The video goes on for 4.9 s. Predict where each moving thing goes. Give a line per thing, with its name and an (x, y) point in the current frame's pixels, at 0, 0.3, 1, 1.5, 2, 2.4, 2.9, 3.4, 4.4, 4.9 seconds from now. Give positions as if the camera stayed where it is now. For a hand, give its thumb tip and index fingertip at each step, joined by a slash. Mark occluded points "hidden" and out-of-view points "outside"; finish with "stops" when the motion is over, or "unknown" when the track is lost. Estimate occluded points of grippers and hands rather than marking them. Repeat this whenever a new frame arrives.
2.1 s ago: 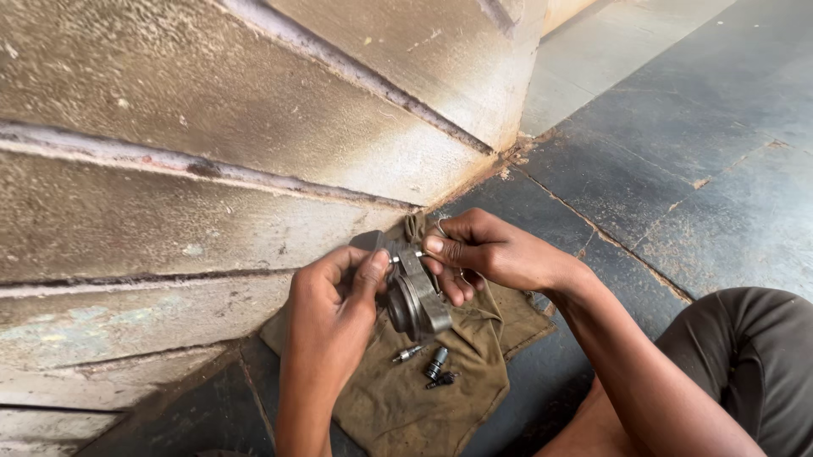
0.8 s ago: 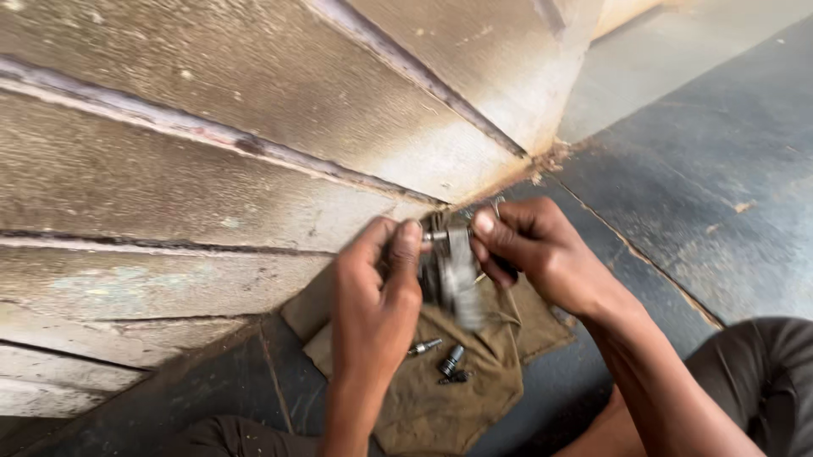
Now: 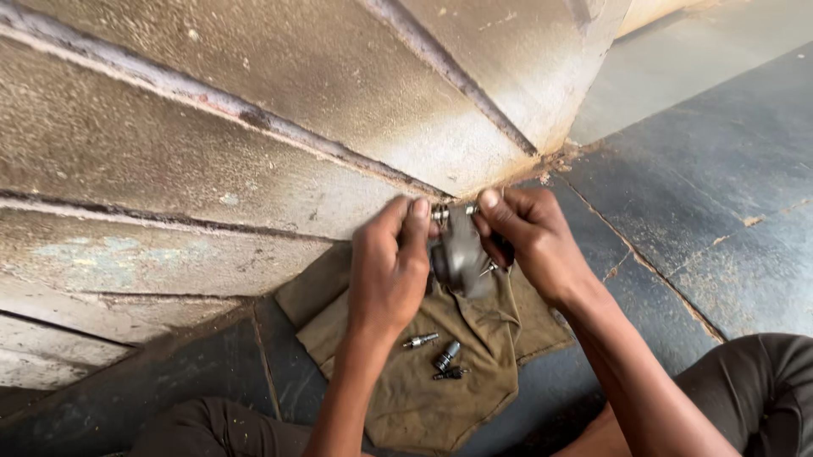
grey cast metal housing: (461, 251) (452, 248) (440, 188) (450, 158) (448, 173) (486, 200) (467, 159) (452, 167) (455, 247) (447, 176)
short silver gauge pin: (455, 211) (447, 217) (437, 210) (444, 206) (450, 206) (454, 211) (460, 219) (455, 212) (436, 211) (432, 212)
left hand: (419, 203)/(434, 238) (419, 209)/(422, 232) (403, 201)/(413, 234) (412, 187)/(426, 226) (419, 190)/(422, 232) (415, 204)/(423, 255) (419, 210)/(432, 256) (423, 200)/(432, 246) (417, 192)/(421, 241) (407, 194)/(417, 239)
right hand: (484, 191)/(485, 240) (472, 192)/(480, 243) (475, 201)/(477, 244) (477, 187)/(477, 234) (485, 179)/(489, 232) (492, 206)/(483, 245) (507, 191)/(512, 254) (487, 186)/(496, 240) (474, 188)/(484, 243) (479, 181)/(473, 230)

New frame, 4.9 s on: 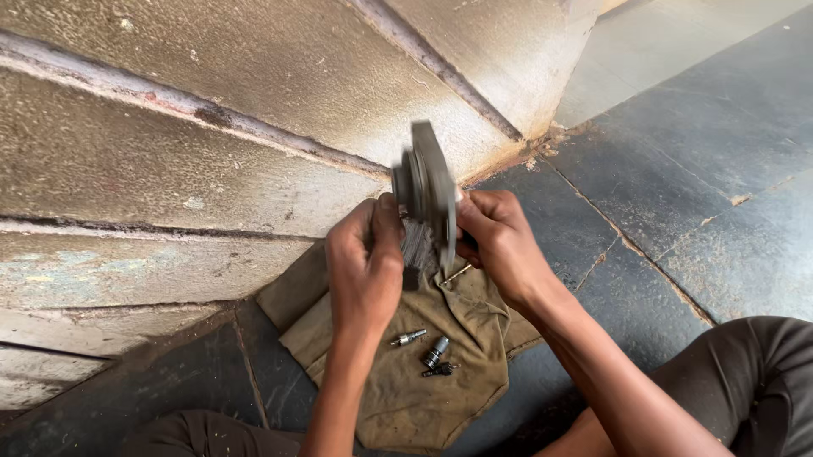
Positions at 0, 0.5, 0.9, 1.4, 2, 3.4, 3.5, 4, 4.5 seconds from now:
grey cast metal housing: (427, 190) (423, 178) (448, 247) (428, 202) (422, 227) (432, 308) (438, 372) (436, 227) (539, 259)
short silver gauge pin: (413, 226) (409, 228) (414, 224) (421, 220) (430, 215) (436, 299) (439, 313) (460, 172) (660, 147)
left hand: (388, 210)/(401, 254) (388, 217)/(401, 261) (398, 203)/(405, 252) (394, 219)/(408, 254) (383, 216)/(401, 260) (387, 278)/(409, 338) (392, 284)/(410, 348) (443, 97)/(428, 178) outside/(503, 177)
right hand: (458, 194)/(455, 243) (450, 205)/(462, 247) (463, 192)/(459, 241) (464, 197)/(473, 248) (477, 197)/(481, 251) (476, 277)/(469, 337) (478, 285)/(471, 345) (505, 169)/(488, 249) (753, 86)/(654, 260)

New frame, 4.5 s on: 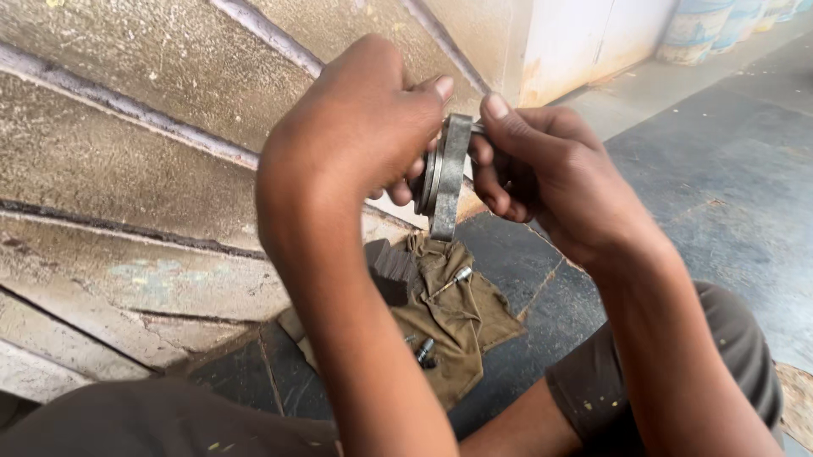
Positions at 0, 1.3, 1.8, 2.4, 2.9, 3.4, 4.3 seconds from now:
grey cast metal housing: (445, 174) (419, 160) (416, 181) (422, 184) (435, 221) (415, 193) (420, 191)
short silver gauge pin: (474, 127) (425, 189) (416, 205) (431, 210) (411, 226) (422, 217) (414, 221)
left hand: (445, 83)/(426, 144) (407, 170)/(420, 206) (397, 192)/(399, 232) (403, 198)/(416, 232) (401, 200)/(408, 237) (402, 203)/(406, 240) (393, 211)/(399, 246)
right hand: (492, 105)/(486, 169) (450, 181)/(451, 214) (435, 194)/(446, 231) (451, 193)/(459, 232) (443, 224)/(436, 240) (440, 200)/(455, 234) (431, 212)/(446, 238)

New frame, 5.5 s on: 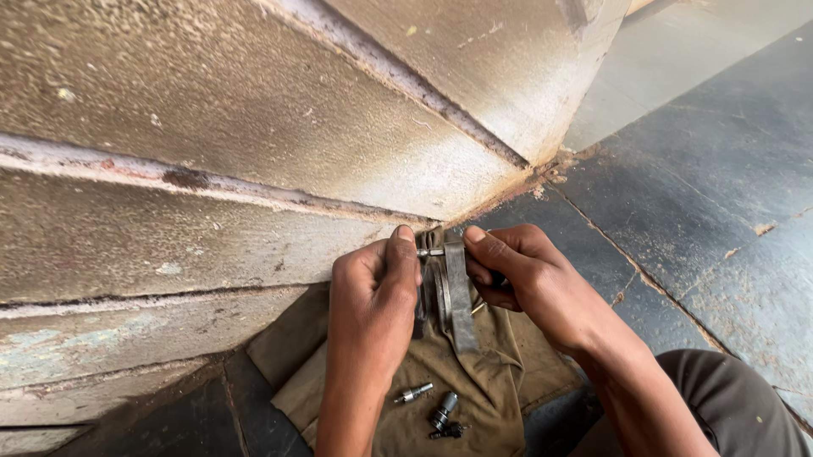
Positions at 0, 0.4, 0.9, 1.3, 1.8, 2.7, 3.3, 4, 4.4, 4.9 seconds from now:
grey cast metal housing: (451, 289) (440, 288) (474, 252) (433, 272) (443, 304) (431, 284) (436, 199) (451, 200) (437, 290) (464, 282)
short silver gauge pin: (440, 251) (438, 253) (417, 248) (435, 260) (437, 256) (437, 268) (446, 239) (447, 253) (430, 256) (454, 243)
left hand: (404, 230)/(409, 292) (402, 228)/(406, 292) (399, 232)/(403, 299) (394, 233)/(398, 302) (404, 233)/(402, 301) (398, 249)/(389, 309) (401, 228)/(419, 294) (403, 231)/(410, 305) (404, 221)/(411, 282) (406, 234)/(418, 299)
right hand: (476, 230)/(497, 285) (481, 235)/(479, 272) (496, 232)/(470, 261) (480, 241)/(496, 290) (473, 237)/(491, 287) (460, 252)/(485, 276) (500, 217)/(511, 275) (498, 230)/(520, 286) (454, 240)/(472, 285) (516, 227)/(520, 287)

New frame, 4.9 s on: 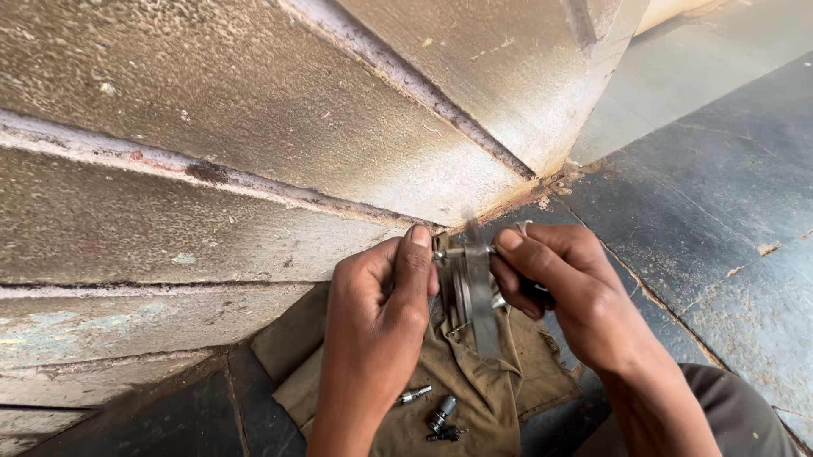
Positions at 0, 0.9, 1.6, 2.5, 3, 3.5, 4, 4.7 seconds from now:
grey cast metal housing: (473, 289) (498, 321) (455, 212) (499, 292) (512, 324) (483, 258) (449, 198) (441, 211)
short silver gauge pin: (464, 251) (464, 264) (462, 257) (464, 263) (465, 266) (477, 260) (456, 257) (442, 254)
left hand: (418, 240)/(426, 304) (428, 242)/(426, 317) (422, 240)/(429, 301) (425, 235)/(427, 313) (433, 246)/(426, 323) (434, 248)/(445, 311) (422, 233)/(429, 300) (400, 237)/(394, 307)
right hand: (524, 239)/(526, 297) (523, 248)/(524, 303) (510, 238)/(520, 294) (532, 249)/(511, 288) (533, 249)/(533, 302) (539, 237)/(558, 298) (504, 232)/(513, 282) (496, 242)/(501, 295)

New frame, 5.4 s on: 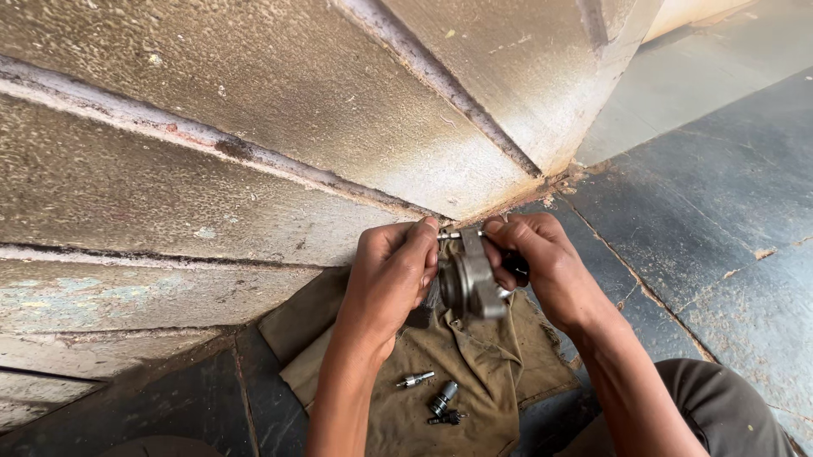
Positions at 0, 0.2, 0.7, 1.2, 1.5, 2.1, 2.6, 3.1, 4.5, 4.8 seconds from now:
grey cast metal housing: (470, 279) (484, 270) (404, 229) (414, 226) (413, 233) (430, 246) (430, 243) (435, 251) (470, 201) (477, 256)
short silver gauge pin: (460, 235) (491, 230) (487, 231) (453, 356) stops
long thin metal rod: (470, 310) (470, 310) (470, 310) (470, 310) (467, 317) (474, 258) (467, 226) (457, 236) (422, 246) (421, 272)
silver cylindrical sleeve: (503, 292) (503, 292) (503, 292) (497, 289) (492, 292) (477, 300) (477, 300) (477, 300) (477, 300) hidden
left hand: (432, 221)/(428, 269) (464, 232)/(428, 202) (440, 240)/(417, 206) (441, 236)/(426, 203) (438, 238)/(423, 206) (447, 248)/(437, 213) (446, 249)/(434, 213) (469, 248)/(445, 224) (410, 212)/(415, 271) (405, 203)/(411, 262)
right hand: (497, 218)/(499, 266) (519, 224)/(520, 246) (512, 224)/(525, 256) (497, 310)/(477, 292) (490, 317)/(483, 301) (501, 233)/(497, 229) (498, 213)/(498, 207) (474, 226)/(472, 227) (510, 212)/(490, 243) (501, 214)/(487, 244)

